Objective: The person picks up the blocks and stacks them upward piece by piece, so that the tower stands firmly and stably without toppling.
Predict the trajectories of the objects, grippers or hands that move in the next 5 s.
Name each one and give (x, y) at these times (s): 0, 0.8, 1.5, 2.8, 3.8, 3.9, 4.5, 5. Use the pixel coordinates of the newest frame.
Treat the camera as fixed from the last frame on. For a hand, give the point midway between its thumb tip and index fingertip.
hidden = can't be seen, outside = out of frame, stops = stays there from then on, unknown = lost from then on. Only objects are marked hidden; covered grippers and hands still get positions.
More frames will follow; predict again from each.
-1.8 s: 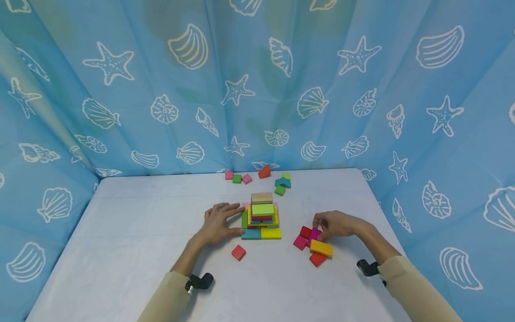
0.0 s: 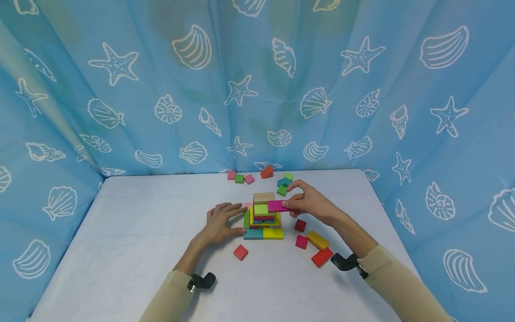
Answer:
magenta rectangular block: (278, 206) (270, 206) (266, 207) stops
right hand: (288, 196) (280, 196) (278, 199) (276, 199) (311, 220) (315, 225) (317, 235) (315, 231)

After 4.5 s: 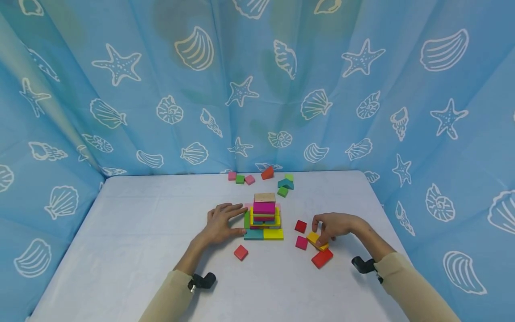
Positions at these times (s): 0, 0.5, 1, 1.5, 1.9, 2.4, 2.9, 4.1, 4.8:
yellow-orange rectangular block: (318, 241) (317, 237) (315, 230) stops
dark red square block: (300, 226) (300, 226) (300, 226) (300, 226) (298, 226) (294, 226) (288, 198) (272, 195) (272, 195)
right hand: (317, 236) (315, 232) (314, 226) (305, 223) (300, 225) (296, 223) (288, 202) (278, 191) (302, 242)

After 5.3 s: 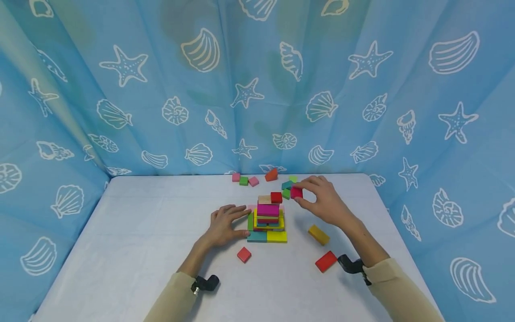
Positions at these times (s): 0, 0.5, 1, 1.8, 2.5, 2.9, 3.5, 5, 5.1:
deep pink square block: (296, 192) (264, 195) stops
green square block: (286, 194) (286, 194) (286, 194) (286, 194) (286, 193) (292, 197) (280, 196) (276, 207) (276, 208)
left hand: (255, 218) (255, 218) (255, 218) (254, 218) (254, 218) (254, 218) (255, 218) (260, 205) (260, 205)
right hand: (295, 196) (267, 194) (266, 197) (273, 196) (288, 191) (292, 197) (283, 197) (281, 209) (281, 209)

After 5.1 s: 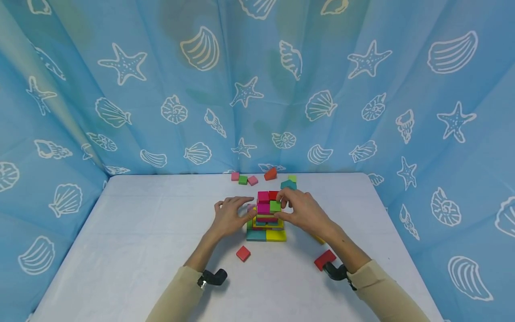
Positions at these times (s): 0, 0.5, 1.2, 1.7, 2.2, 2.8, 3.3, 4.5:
coral red square block: (243, 254) (243, 254) (243, 254) (243, 254) (243, 253) (264, 205) stops
left hand: (260, 204) (256, 212) (256, 217) stops
right hand: (280, 208) (285, 210) (274, 257) (252, 250) (252, 249) (272, 207) (273, 207) (297, 176)

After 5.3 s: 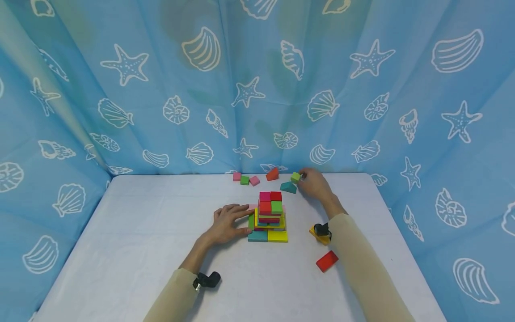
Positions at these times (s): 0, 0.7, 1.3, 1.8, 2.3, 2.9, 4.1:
lime green square block: (295, 177) (278, 192) stops
right hand: (301, 177) (285, 193) (282, 194) (290, 193) (286, 218) stops

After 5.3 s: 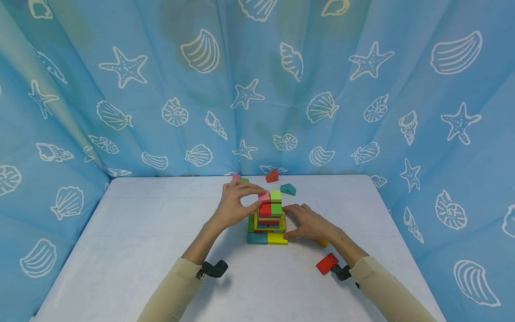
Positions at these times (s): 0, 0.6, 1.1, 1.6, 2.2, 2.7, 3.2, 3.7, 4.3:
green square block: (245, 181) (245, 181) (245, 181) (244, 183) (244, 187) (245, 184) (259, 200) (277, 208) (277, 206)
left hand: (268, 195) (269, 195) (251, 184) (249, 183) (250, 187) (251, 184) (265, 199) (283, 208) (283, 208)

